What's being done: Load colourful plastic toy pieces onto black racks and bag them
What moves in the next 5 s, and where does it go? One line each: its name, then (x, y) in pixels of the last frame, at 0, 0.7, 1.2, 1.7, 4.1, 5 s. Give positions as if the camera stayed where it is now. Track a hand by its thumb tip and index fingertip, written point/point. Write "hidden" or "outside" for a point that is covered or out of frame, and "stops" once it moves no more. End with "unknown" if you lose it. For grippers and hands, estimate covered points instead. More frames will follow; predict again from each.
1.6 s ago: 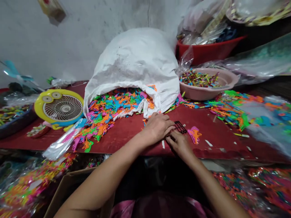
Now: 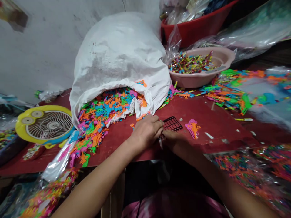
black plastic rack with colourful toys: (166, 126) (147, 129) (146, 129) (150, 126) (153, 132) (150, 131)
green toy gun: hidden (146, 126) (146, 128) (148, 128) (151, 136) (149, 136)
left hand: (163, 127)/(161, 129) (143, 132)/(146, 121) (141, 131)/(143, 128) (145, 131)/(144, 128) (150, 135)/(153, 125) (146, 137)/(150, 121)

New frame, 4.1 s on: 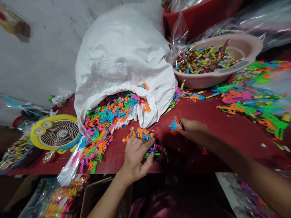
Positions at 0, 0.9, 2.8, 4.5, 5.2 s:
black plastic rack with colourful toys: (156, 150) (152, 148) (155, 150) (162, 147) (159, 138)
orange and blue toy gun: hidden (180, 132) (155, 147) (154, 135) hidden
green and orange toy gun: (234, 109) (234, 109) (234, 109) hidden (173, 137)
left hand: (153, 153)/(156, 141) (148, 154)/(152, 137) (154, 141)/(159, 138) (158, 138)/(155, 124) (157, 142)/(158, 132)

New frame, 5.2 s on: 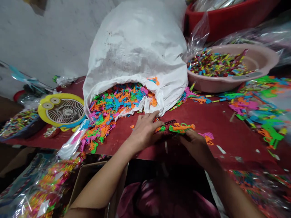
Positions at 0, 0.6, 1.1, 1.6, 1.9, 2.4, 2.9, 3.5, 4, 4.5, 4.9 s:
black plastic rack with colourful toys: (165, 128) (161, 126) (160, 133) (167, 123) (167, 123) (159, 134) (160, 132) (163, 127) (165, 135) (159, 135) (161, 140)
green and orange toy gun: (181, 128) (160, 130) (158, 130) hidden hidden hidden hidden (163, 126) (163, 134) (160, 135) hidden
green and orange toy gun: (274, 137) (274, 137) (274, 137) (274, 137) (274, 137) (274, 137) (274, 137) (274, 137) (274, 137) (238, 115) (169, 126)
left hand: (163, 131)/(164, 124) (160, 129)/(160, 119) (164, 135)/(170, 121) (165, 128)/(166, 128) (164, 127)/(164, 129) (165, 128)/(169, 120) (163, 128)/(165, 128) (162, 130)/(160, 121) (164, 137)/(162, 116) (158, 142)/(165, 124) (158, 129)/(157, 119)
right hand: (179, 135)/(179, 136) (164, 135)/(169, 142) (163, 136)/(163, 138) (161, 135)/(161, 137) (161, 135)/(160, 138) (168, 138)/(164, 132) (165, 136)/(161, 134) outside/(279, 132) (287, 128)/(282, 127) (236, 121)/(233, 125) (168, 129)/(167, 131)

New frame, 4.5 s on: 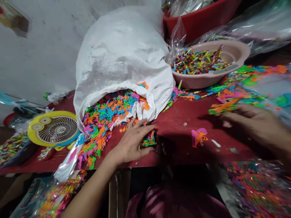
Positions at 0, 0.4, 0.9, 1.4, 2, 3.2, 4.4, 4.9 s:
black plastic rack with colourful toys: (153, 140) (156, 144) (148, 144) (146, 145) (139, 149) (140, 157) hidden (140, 138)
green and orange toy gun: (223, 108) (163, 129) (161, 128) (158, 133) (155, 138) (154, 141) hidden hidden
left hand: (152, 147)/(157, 128) (151, 133)/(149, 123) (147, 136)/(152, 125) (145, 137)/(151, 128) (142, 140)/(150, 132) (143, 140)/(148, 136) (145, 139)/(148, 142) (146, 143)/(147, 128)
right hand: (222, 114)/(221, 118) (161, 132)/(161, 134) (157, 135)/(155, 135) unknown

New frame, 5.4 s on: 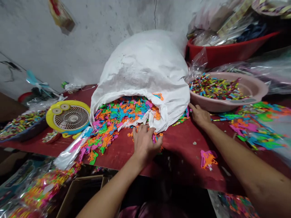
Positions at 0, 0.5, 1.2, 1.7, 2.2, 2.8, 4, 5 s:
black plastic rack with colourful toys: (158, 142) (161, 147) (169, 147) (170, 144) (166, 145) (167, 144) (158, 153) (173, 141)
pink and blue toy gun: hidden hidden (198, 117) (203, 129) (176, 144) (171, 144) hidden hidden
green and blue toy gun: hidden hidden (190, 124) (192, 135) (193, 140) stops
left hand: (162, 137)/(156, 130) (163, 143)/(164, 131) (173, 147)/(168, 127) (174, 145)/(165, 130) (168, 146)/(167, 132) (168, 148)/(167, 133) (169, 140)/(172, 139) (168, 142)/(168, 145)
right hand: (193, 111)/(189, 103) (191, 108)/(189, 101) (205, 120)/(203, 119) (199, 137)/(198, 138) (171, 152)/(171, 151) (168, 156)/(168, 156) (165, 150)/(166, 151) (167, 153)/(162, 150)

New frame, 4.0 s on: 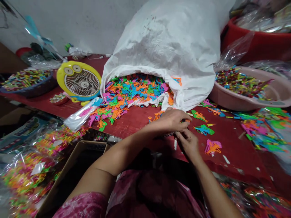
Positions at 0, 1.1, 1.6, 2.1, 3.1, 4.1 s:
black plastic rack with colourful toys: (169, 133) (187, 125) (184, 127) (186, 134) (181, 135) (182, 135)
green and blue toy gun: (205, 130) (205, 130) (205, 130) (205, 129) (185, 129) (184, 125)
left hand: (188, 122)/(190, 123) (185, 125)/(183, 128) (185, 130)/(184, 123) (186, 136)/(187, 121) (175, 130)/(187, 124) (177, 129)/(186, 123)
right hand: (177, 132)/(176, 133) (177, 135)/(172, 132) (214, 127)/(205, 126) (202, 129)/(199, 127) (182, 130)/(179, 130) (179, 131)/(178, 131)

